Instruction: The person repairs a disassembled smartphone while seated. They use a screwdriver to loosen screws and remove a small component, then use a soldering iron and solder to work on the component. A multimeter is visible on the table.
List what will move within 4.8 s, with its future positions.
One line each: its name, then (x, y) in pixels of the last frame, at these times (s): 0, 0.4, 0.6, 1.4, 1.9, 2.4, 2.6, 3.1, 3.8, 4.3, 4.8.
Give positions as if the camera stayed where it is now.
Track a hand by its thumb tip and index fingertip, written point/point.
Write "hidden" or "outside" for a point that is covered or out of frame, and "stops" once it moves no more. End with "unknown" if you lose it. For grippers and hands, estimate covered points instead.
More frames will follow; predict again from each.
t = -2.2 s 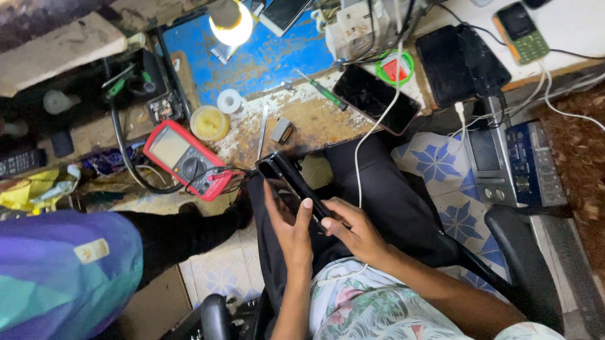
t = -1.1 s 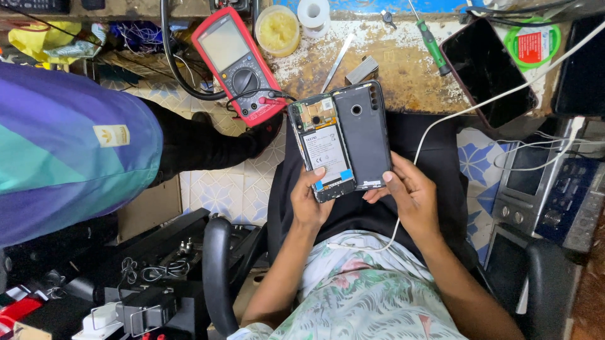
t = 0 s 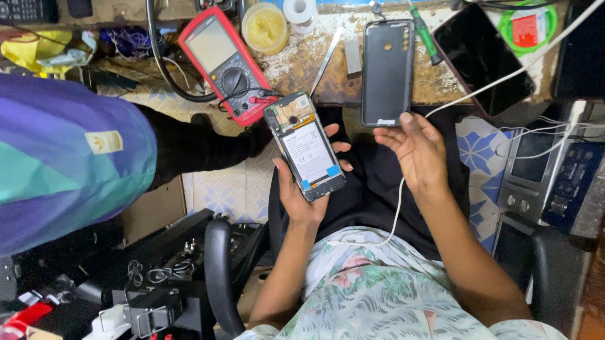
opened smartphone with exposed battery: (303, 146) (309, 138) (305, 139) (294, 138) (303, 133) (315, 101) (326, 78) (329, 56) (336, 51) (330, 49) (335, 48)
dark phone back cover: (388, 74) (381, 54) stops
green screwdriver: (423, 31) (423, 31) (423, 31) (423, 31) (423, 31) (420, 23) (421, 19) (429, 68) (398, 109) (404, 108) (402, 103)
small gray metal block: (353, 57) (353, 57) (353, 57) (353, 57) (331, 3) outside stops
small black phone component: (324, 189) (329, 186) (328, 187) (320, 176) (326, 171) (338, 145) (346, 130) (352, 108) (359, 103) (355, 100) (361, 99)
left hand: (277, 160)/(304, 121) (274, 152)/(315, 115) (272, 154)/(315, 117) (272, 147)/(292, 114) (280, 144)/(311, 111) (287, 113)/(332, 82) (297, 87)/(344, 58) (301, 65)/(342, 34) (311, 60)/(352, 28) (318, 64)/(349, 34) (320, 61)/(350, 29)
right hand: (405, 119)/(398, 113) (399, 140)/(400, 119) (398, 149)/(392, 141) (352, 113)/(363, 73) (326, 25)/outside (422, 57)/(431, 17) (425, 53)/(437, 20) (462, 92)/(448, 65) (436, 112)/(420, 104) (419, 122)/(422, 85) (420, 122)/(414, 95)

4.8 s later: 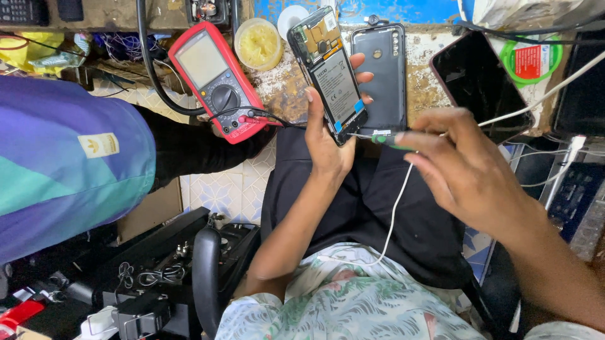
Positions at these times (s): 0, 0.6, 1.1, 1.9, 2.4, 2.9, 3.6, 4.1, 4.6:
opened smartphone with exposed battery: (327, 76) (331, 76) (335, 76) (330, 74) (340, 68) (343, 66) (346, 67) (339, 73) (334, 72)
green screwdriver: (392, 140) (405, 139) (412, 139) (427, 131) (426, 130) (427, 128) (420, 130) (416, 126) (411, 128)
small black phone component: (352, 129) (355, 130) (359, 131) (357, 126) (365, 124) (367, 124) (367, 125) (357, 126) (355, 126)
left hand: (310, 90)/(343, 56) (312, 88)/(344, 56) (313, 88)/(347, 55) (310, 84)/(342, 50) (312, 81)/(358, 46) (315, 81)/(360, 43) (325, 86)/(362, 46) (321, 83)/(356, 45) (317, 81)/(351, 47)
right hand: (410, 160)/(403, 136) (421, 150)/(419, 125) (421, 153)/(424, 123) (450, 136)/(444, 130) (452, 138)/(443, 129) (454, 134)/(444, 125) (439, 136)/(431, 124) (430, 140)/(425, 102) (435, 137)/(430, 127)

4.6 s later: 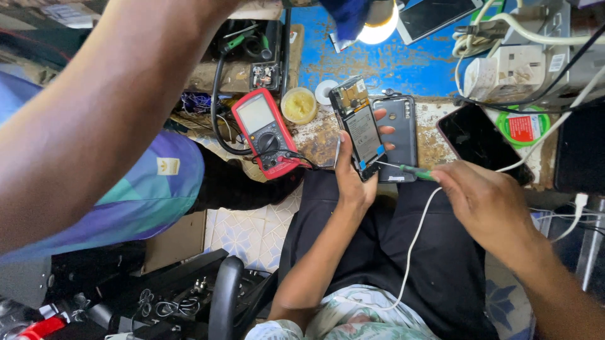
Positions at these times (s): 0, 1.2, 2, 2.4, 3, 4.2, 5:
opened smartphone with exposed battery: (357, 127) (355, 125) (383, 161) (376, 161) (360, 149) (357, 150) (350, 146)
green screwdriver: (418, 172) (445, 162) (440, 164) (444, 174) (442, 190) (421, 185) (424, 178)
small black phone component: (372, 169) (374, 167) (384, 203) (380, 200) (375, 195) (373, 194) (367, 188)
left hand: (343, 132)/(371, 110) (340, 131)/(366, 108) (387, 157)/(410, 160) (374, 153)/(398, 150) (332, 149)/(378, 126) (337, 154)/(371, 125) (331, 149)/(364, 124)
right hand: (439, 181)/(435, 173) (459, 168)/(453, 162) (449, 170)/(447, 163) (461, 177)/(458, 174) (462, 191)/(459, 188) (444, 199)/(443, 185) (439, 192)/(440, 168)

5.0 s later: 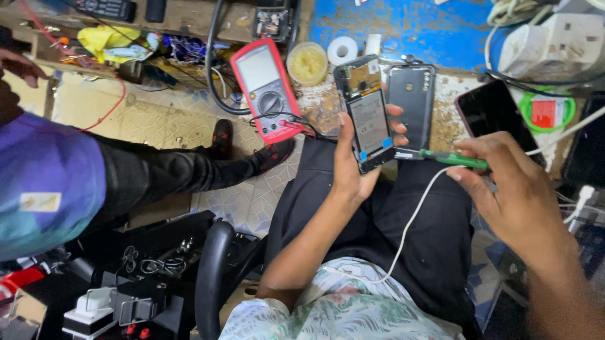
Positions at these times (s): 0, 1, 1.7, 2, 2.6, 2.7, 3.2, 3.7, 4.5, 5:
opened smartphone with exposed battery: (364, 114) (365, 112) (374, 121) (397, 135) (379, 122) (378, 122) (370, 117) (365, 113) (364, 113) (359, 111)
green screwdriver: (441, 157) (441, 160) (465, 143) (448, 146) (441, 184) (439, 184) (422, 180) (428, 178) (431, 172) (438, 168)
small black phone component: (377, 161) (382, 161) (382, 170) (389, 181) (384, 172) (384, 172) (378, 166) (377, 163) stops
left hand: (343, 115)/(383, 90) (343, 115)/(384, 91) (369, 118)/(397, 109) (392, 125)/(422, 135) (353, 114)/(404, 102) (351, 116)/(403, 101) (348, 115)/(390, 98) (341, 111)/(386, 92) (339, 110)/(383, 91) (335, 109)/(379, 90)
right hand: (455, 173)/(460, 147) (459, 168)/(459, 161) (479, 156)/(479, 150) (458, 160)/(459, 153) (461, 188)/(461, 184) (459, 188)/(459, 184) (434, 198)/(430, 180) (426, 198)/(440, 163) (440, 186)/(443, 164) (459, 181)/(458, 174)

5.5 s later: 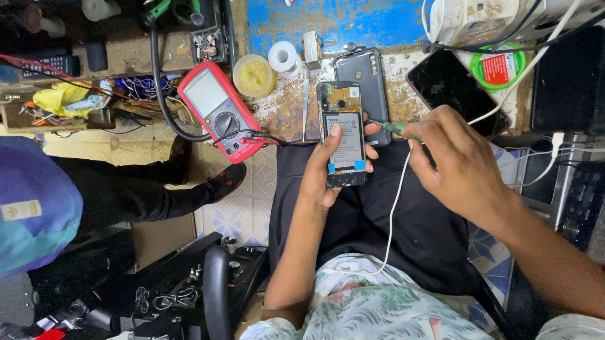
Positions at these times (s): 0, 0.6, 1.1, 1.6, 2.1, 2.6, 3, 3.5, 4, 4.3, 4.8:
opened smartphone with exposed battery: (341, 134) (333, 129) (331, 127) (326, 124) (324, 123) (325, 124) (326, 124) (326, 125) (325, 127) (324, 131) (346, 131)
green screwdriver: (398, 129) (382, 176) (371, 185) (370, 187) (369, 191) (370, 187) (369, 186) (371, 187) (377, 182) (411, 131) (403, 123)
small black phone component: (346, 180) (344, 175) (343, 174) (340, 171) (339, 170) (343, 171) (343, 171) (344, 170) (345, 171) (342, 176) (355, 177)
left hand: (339, 128)/(365, 118) (316, 122)/(356, 108) (308, 122)/(351, 104) (303, 122)/(344, 102) (303, 123)/(340, 102) (303, 123)/(341, 102) (303, 124)/(342, 102) (303, 124)/(343, 102) (303, 124)/(342, 102) (308, 127)/(340, 107) (344, 125)/(372, 113)
right hand: (414, 140)/(409, 134) (405, 182)/(401, 174) (393, 189)/(390, 183) (388, 192)/(388, 185) (380, 204)/(380, 193) (391, 199)/(376, 189) (388, 196)/(378, 183) (395, 197)/(380, 188) (404, 190)/(393, 184) (438, 140)/(433, 129) (426, 137)/(417, 124)

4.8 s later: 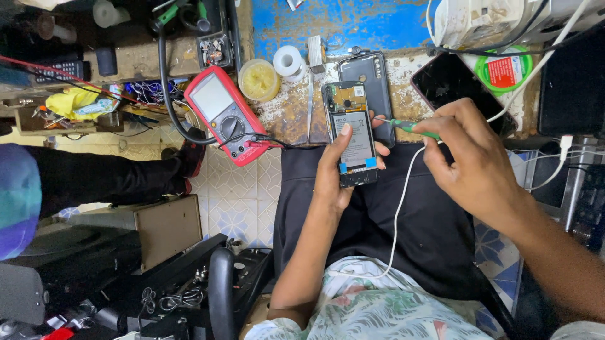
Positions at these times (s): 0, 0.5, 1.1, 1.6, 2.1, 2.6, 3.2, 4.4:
opened smartphone with exposed battery: (350, 134) (339, 130) (341, 132) (347, 136) (341, 136) (336, 136) (335, 138) (329, 137)
green screwdriver: (406, 126) (407, 90) (398, 90) stops
small black phone component: (358, 179) (356, 175) (355, 180) (375, 169) (395, 158) (411, 132) (431, 99) (431, 99)
left hand: (347, 127)/(375, 116) (311, 128)/(358, 105) (313, 134)/(356, 107) (329, 142)/(361, 119) (311, 137)/(358, 108) (304, 138)/(353, 106) (309, 140)/(352, 110) (315, 142)/(341, 108)
right hand: (430, 140)/(420, 127) (413, 125)/(405, 107) (360, 183)/(356, 170) (368, 187)/(371, 180) (397, 162)/(406, 156) (440, 112)/(433, 105) (367, 188)/(364, 180) (366, 189)/(358, 182)

